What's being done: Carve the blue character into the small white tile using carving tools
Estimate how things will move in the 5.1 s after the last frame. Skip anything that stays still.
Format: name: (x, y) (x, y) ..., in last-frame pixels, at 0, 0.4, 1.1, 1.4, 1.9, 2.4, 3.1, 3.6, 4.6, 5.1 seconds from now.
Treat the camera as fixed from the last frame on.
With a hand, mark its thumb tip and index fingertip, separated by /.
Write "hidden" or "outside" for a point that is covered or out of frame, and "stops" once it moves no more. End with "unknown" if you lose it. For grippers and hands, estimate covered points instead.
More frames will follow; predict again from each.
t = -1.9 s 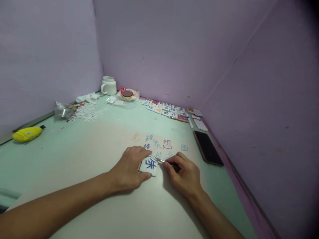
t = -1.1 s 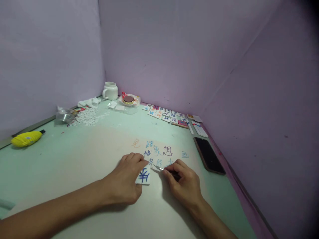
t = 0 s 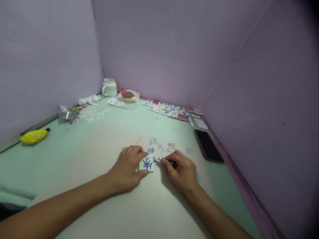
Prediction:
left hand: (145, 170)/(149, 159) (145, 171)/(150, 160) (144, 172)/(149, 160) (145, 172)/(150, 160) (144, 172)/(150, 161) (145, 171)/(150, 161) (144, 171)/(150, 160) (144, 171)/(151, 160) (148, 174)/(154, 152) unknown

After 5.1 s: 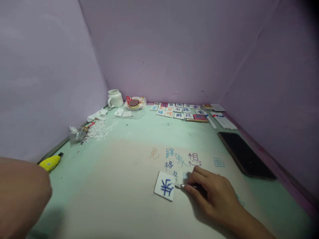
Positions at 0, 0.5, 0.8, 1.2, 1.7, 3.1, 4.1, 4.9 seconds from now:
small white tile with blue character: (165, 186) (165, 186) (165, 176) (165, 177) (164, 175) (165, 171) (178, 168) (175, 171)
slim silver carving knife: (192, 188) (188, 175) (188, 166) (189, 166) (188, 166) (187, 166) (196, 163) (194, 169)
right hand: (186, 186)/(189, 189) (183, 172)/(186, 176) (183, 164)/(185, 168) (185, 163)/(186, 169) (184, 164)/(186, 168) (184, 164)/(185, 169) (180, 164)/(188, 172) (175, 169)/(188, 178)

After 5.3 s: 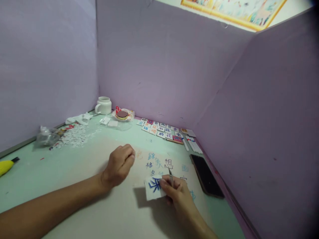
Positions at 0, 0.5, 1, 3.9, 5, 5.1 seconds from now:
small white tile with blue character: (154, 187) (167, 206) (146, 186) hidden (138, 180) (137, 180)
slim silver carving knife: (172, 181) (163, 183) (174, 170) (164, 171) (158, 183) (158, 183)
left hand: (133, 153)/(132, 162) (133, 149)/(135, 153) (136, 155)/(139, 157) unknown
right hand: (160, 179)/(165, 191) (166, 186)/(155, 178) (173, 167)/(168, 165) (171, 173)/(169, 173) (159, 184)/(152, 180) (159, 184)/(152, 180)

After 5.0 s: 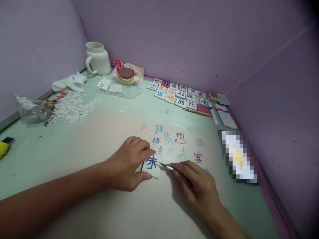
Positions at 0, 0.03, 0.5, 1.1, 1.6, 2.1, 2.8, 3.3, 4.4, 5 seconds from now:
slim silver carving knife: (176, 171) (176, 171) (176, 172) (182, 172) (171, 175) (171, 176) (176, 173) (171, 172) (173, 174) (171, 174)
left hand: (148, 173)/(155, 157) (148, 172)/(155, 157) (154, 170)/(154, 150) (146, 164)/(160, 154) (146, 164)/(159, 155) (148, 165)/(159, 154) (148, 165)/(158, 156) stops
right hand: (178, 172)/(169, 166) (177, 172)/(169, 166) (177, 172)/(170, 168) (194, 173)/(186, 167) (177, 178)/(169, 174) (174, 178)/(167, 175) (176, 174)/(170, 171) (178, 176)/(166, 169) (179, 175)/(169, 171) (176, 174)/(167, 173)

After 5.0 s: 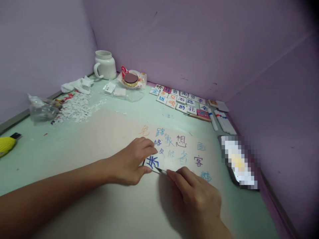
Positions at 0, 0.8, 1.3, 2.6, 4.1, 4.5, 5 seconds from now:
slim silver carving knife: (171, 175) (172, 176) (172, 175) (176, 176) (177, 167) (176, 176) (175, 170)
left hand: (150, 166)/(158, 157) (150, 167)/(157, 158) (150, 167)/(158, 157) (150, 173)/(163, 156) (147, 169)/(155, 157) stops
right hand: (177, 175)/(168, 174) (174, 177)/(165, 177) (176, 175)/(167, 173) (178, 177)/(170, 175) (177, 167)/(171, 165) (177, 176)/(170, 176) (175, 168)/(168, 166)

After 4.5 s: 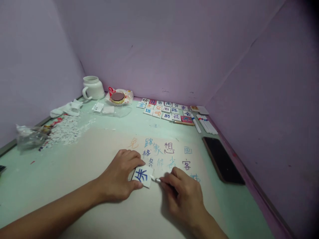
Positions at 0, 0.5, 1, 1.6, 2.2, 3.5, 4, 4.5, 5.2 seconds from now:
slim silver carving knife: (166, 184) (164, 178) (164, 194) (166, 186) (166, 187) (172, 171) (169, 173) (165, 175) (176, 178)
left hand: (139, 182)/(145, 167) (139, 182)/(144, 168) (139, 182)/(144, 168) (139, 182)/(144, 168) (140, 184)/(145, 169) (139, 182)/(148, 162) (139, 182)/(147, 163) (142, 185)/(146, 165) (146, 188)/(146, 165)
right hand: (167, 183)/(161, 184) (165, 176)/(159, 175) (167, 190)/(162, 194) (166, 184)/(159, 185) (166, 186)/(160, 187) (171, 171)/(167, 168) unknown

